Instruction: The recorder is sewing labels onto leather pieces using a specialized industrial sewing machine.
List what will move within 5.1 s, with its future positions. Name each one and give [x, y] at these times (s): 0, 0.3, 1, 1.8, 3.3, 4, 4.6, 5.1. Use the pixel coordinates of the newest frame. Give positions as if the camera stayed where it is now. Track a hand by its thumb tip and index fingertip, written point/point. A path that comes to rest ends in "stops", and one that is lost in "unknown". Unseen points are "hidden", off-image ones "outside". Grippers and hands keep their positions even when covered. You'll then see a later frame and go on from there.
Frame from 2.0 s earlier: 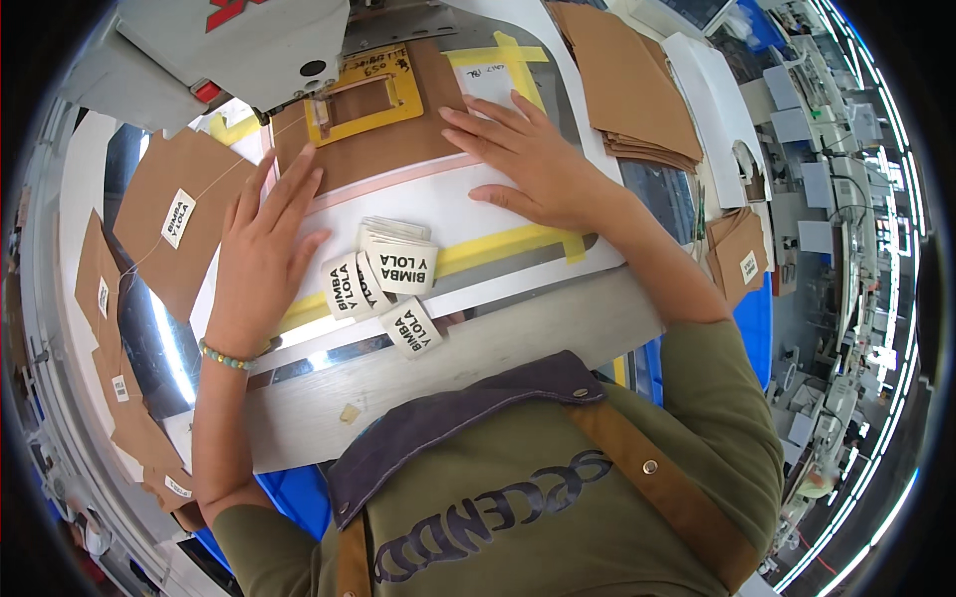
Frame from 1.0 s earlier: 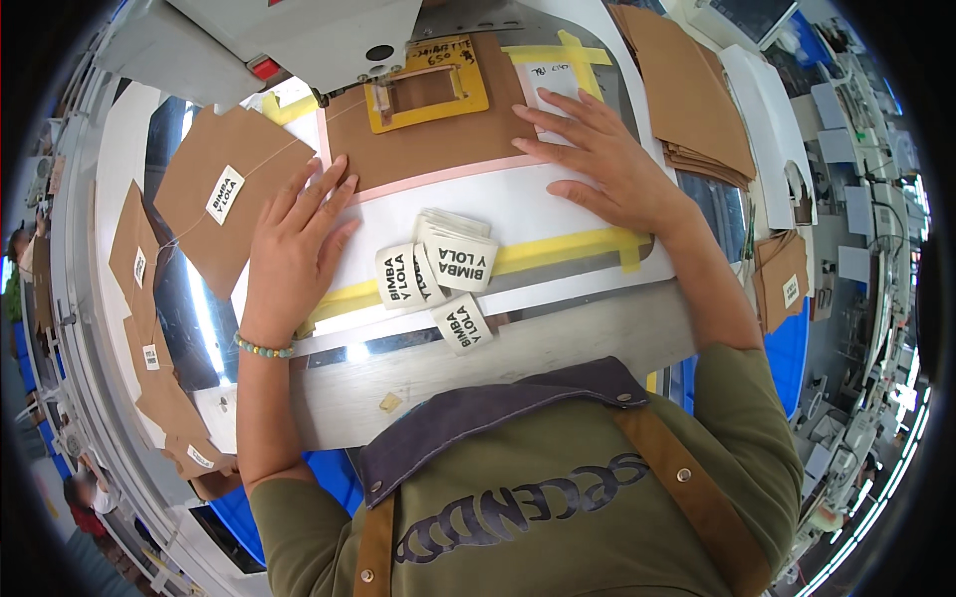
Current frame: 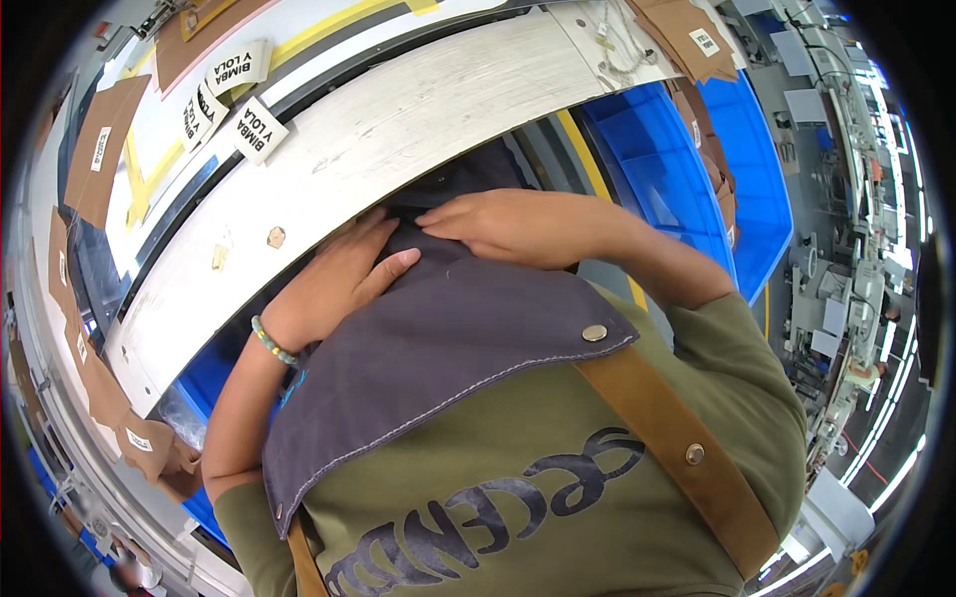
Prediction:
pile of white labels: [236, 67] [236, 67] [236, 67] [236, 67] [236, 67] [238, 61] [240, 32] [240, 32]
left hand: [413, 265]/[388, 224] [424, 260]/[381, 238] [414, 275]/[376, 242] [391, 280]/[338, 248] [240, 120]/[235, 44] [238, 116]/[207, 40] [224, 97]/[217, 39] [219, 97]/[218, 49]
right hand: [471, 246]/[436, 228] [407, 218]/[408, 212] [423, 218]/[407, 201] [439, 208]/[371, 185] [287, 136]/[266, 140] [259, 78]/[249, 32] outside [653, 25]/[691, 31]

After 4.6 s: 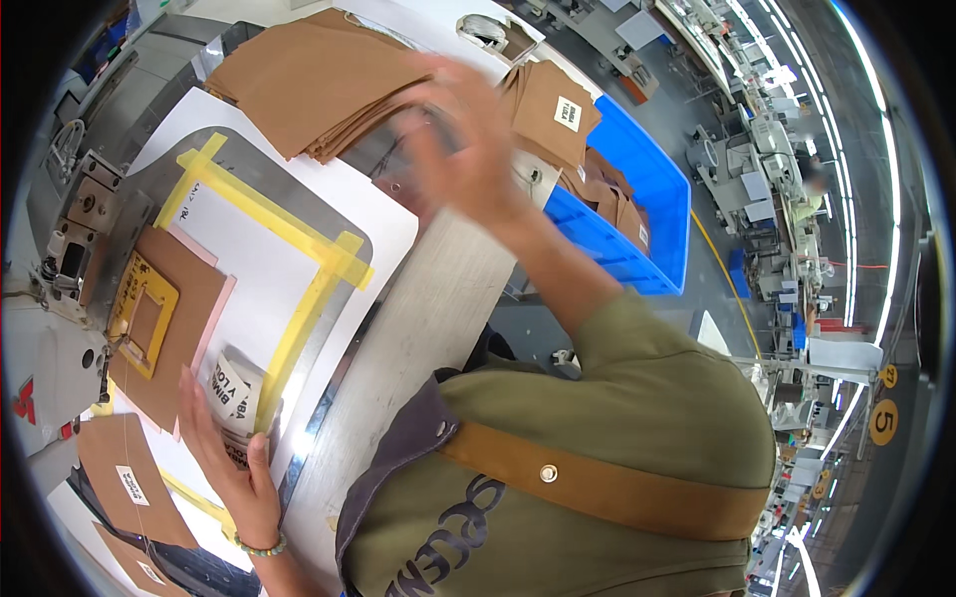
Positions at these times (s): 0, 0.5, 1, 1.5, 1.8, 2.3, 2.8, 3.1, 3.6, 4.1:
stack of labelled leather pieces: [550, 110] [542, 92] [542, 99] [535, 90] [540, 88] [528, 90] [443, 183] [446, 210] [569, 250] [697, 355]
left hand: [253, 429]/[196, 380] [247, 429]/[200, 382] [240, 429]/[198, 381] [240, 426]/[198, 382] [237, 423]/[198, 379] [315, 206]/[377, 166] [406, 130]/[424, 122] [406, 140]/[406, 140] [588, 216]/[559, 170] [588, 286]/[589, 261]
right hand: [403, 127]/[407, 107] [518, 115]/[548, 93] [560, 100]/[587, 106] [543, 90]/[604, 85] [552, 86]/[599, 72] [600, 82]/[623, 19] [482, 134]/[432, 131] [500, 179]/[439, 166] [605, 245]/[581, 211] [712, 358]/[710, 360]

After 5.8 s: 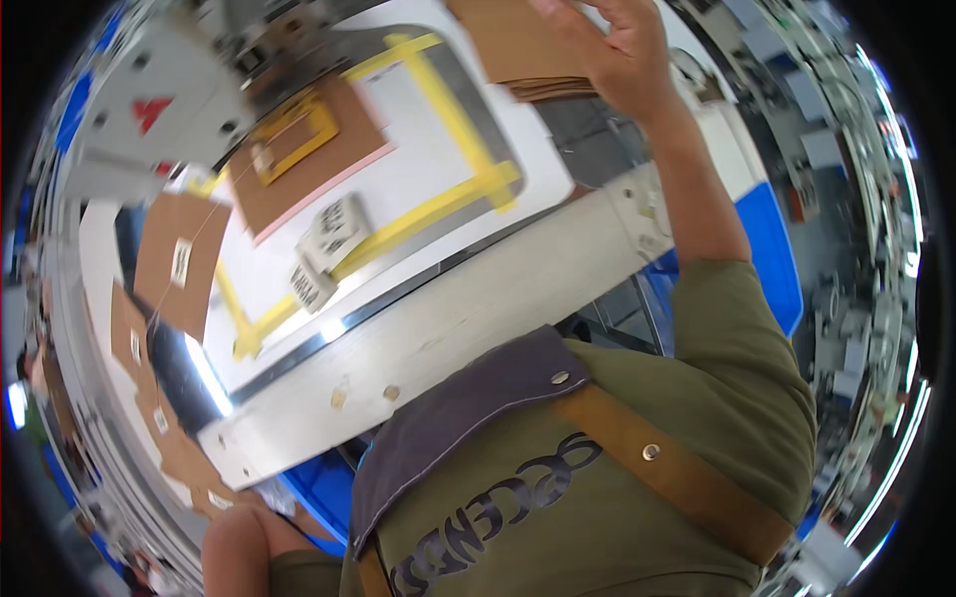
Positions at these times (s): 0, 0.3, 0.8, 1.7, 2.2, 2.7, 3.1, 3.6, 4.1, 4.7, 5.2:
brown leather piece: [311, 157] [311, 157] [311, 157] [297, 168] [303, 163] [267, 169] stops
white Bimba y Lola label: hidden [337, 218] [337, 218] [337, 218] [337, 218] [337, 218] [324, 196] [299, 177] [285, 145] stops
right hand: [531, 9]/outside [395, 128]/[374, 118] [416, 121]/[387, 100] [427, 180]/[388, 145] [429, 157]/[388, 123] [384, 191]/[354, 185] [349, 178]/[344, 174] [313, 168]/[316, 164] [328, 144]/[312, 140] [331, 140]/[313, 133] [324, 149]/[298, 153]

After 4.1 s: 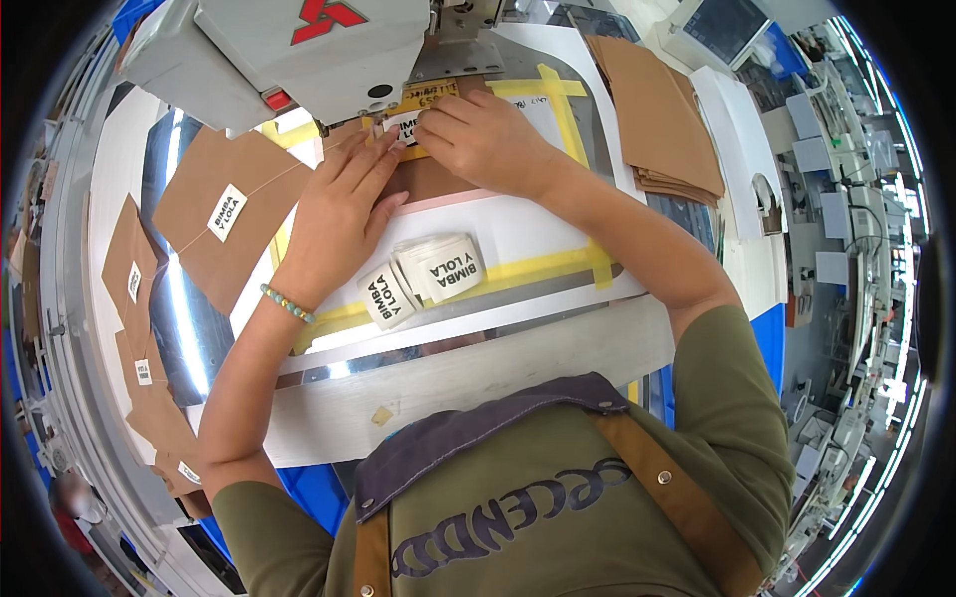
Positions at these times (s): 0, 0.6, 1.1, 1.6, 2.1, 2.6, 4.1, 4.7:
brown leather piece: [423, 167] [423, 167] [423, 167] [423, 167] [423, 167] [423, 167] [412, 152] [411, 147]
white Bimba y Lola label: [403, 131] [411, 130] [400, 132] [401, 130] [400, 112] [405, 110] [376, 127] [364, 123]
left hand: [392, 189]/[397, 145] [392, 189]/[394, 142] [352, 189]/[351, 146] [347, 193]/[350, 149] [325, 196]/[323, 152] [340, 189]/[334, 147] [366, 168]/[382, 130] [326, 176]/[314, 134]
right hand: [443, 147]/[429, 136] [449, 145]/[431, 128] [437, 151]/[405, 143] [434, 148]/[404, 143] [416, 145]/[394, 122] [439, 135]/[428, 110] [523, 92]/[517, 79] [481, 136]/[466, 113]

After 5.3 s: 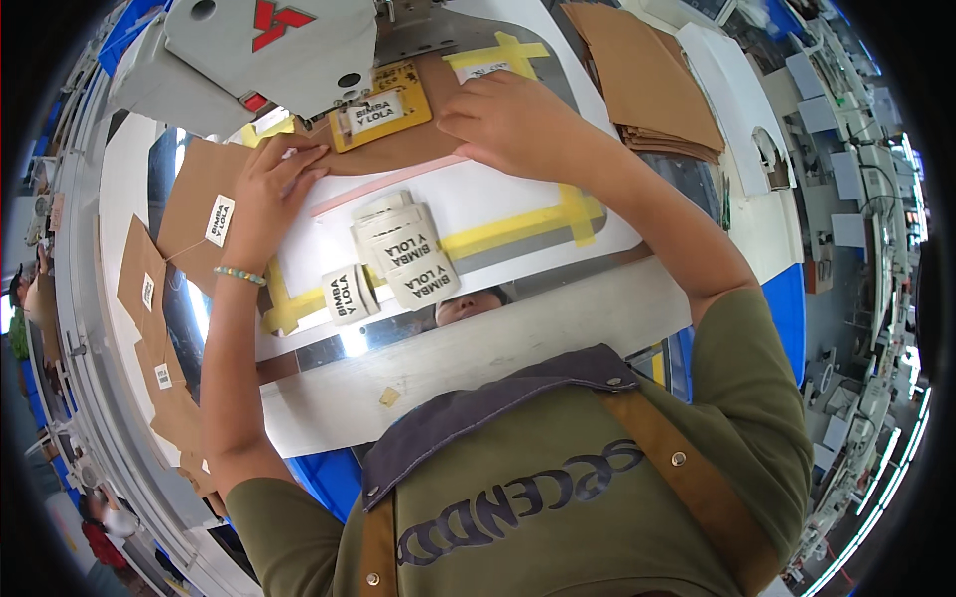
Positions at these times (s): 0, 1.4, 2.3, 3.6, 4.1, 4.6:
brown leather piece: [391, 142] [225, 182] stops
brown leather piece: [639, 72] [624, 68] [487, 89] [401, 138] stops
white Bimba y Lola label: [375, 112] [226, 187] stops
left hand: [314, 174]/[320, 145] [417, 315]/[381, 207] [372, 213]/[376, 162] [352, 248]/[345, 188] [344, 246]/[339, 183] [333, 238]/[330, 181]
right hand: [465, 148]/[451, 129] [599, 87]/[596, 80] [412, 173]/[405, 164] [520, 177]/[500, 130] [508, 186]/[481, 137] [514, 191]/[489, 144]

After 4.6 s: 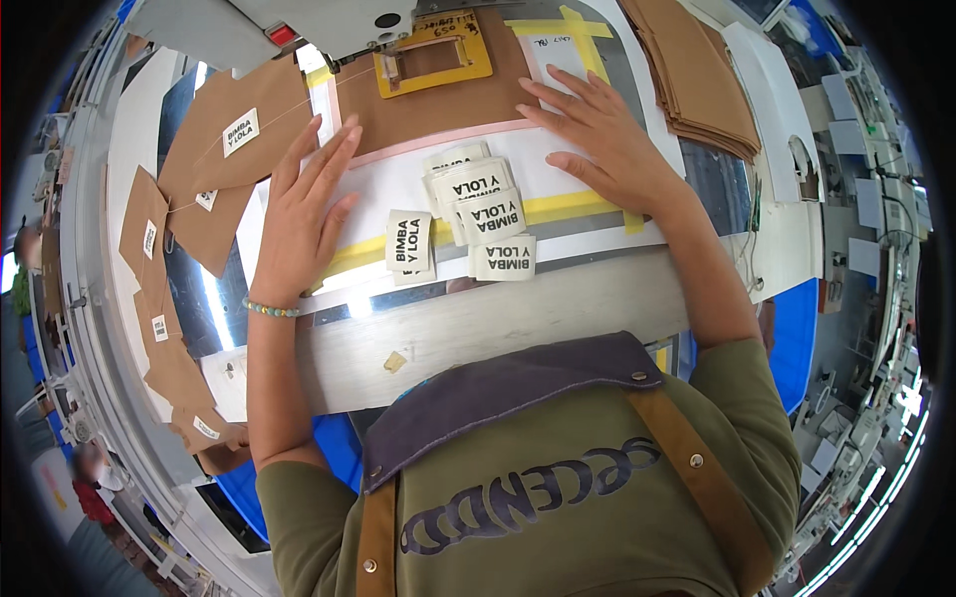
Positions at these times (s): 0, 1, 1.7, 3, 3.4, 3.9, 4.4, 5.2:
pile of white labels: [482, 210] [481, 209] [466, 182] [472, 196] [475, 179] [506, 164] [473, 183] [473, 183]
white Bimba y Lola label: [408, 240] [408, 240] [408, 240] [408, 240] [408, 240] [408, 240] [408, 240] [391, 196]
left hand: [349, 189]/[351, 128] [430, 242]/[452, 186] [420, 204]/[429, 132] [449, 206]/[449, 140] [447, 202]/[433, 135] [464, 209]/[484, 167] [371, 190]/[381, 148] [372, 223]/[377, 196]
right hand: [546, 158]/[525, 108] [523, 284]/[499, 251] [557, 208]/[527, 187] [482, 211]/[472, 157] [483, 198]/[509, 165] [506, 204]/[538, 197] [526, 207]/[526, 181] [430, 202]/[413, 180]

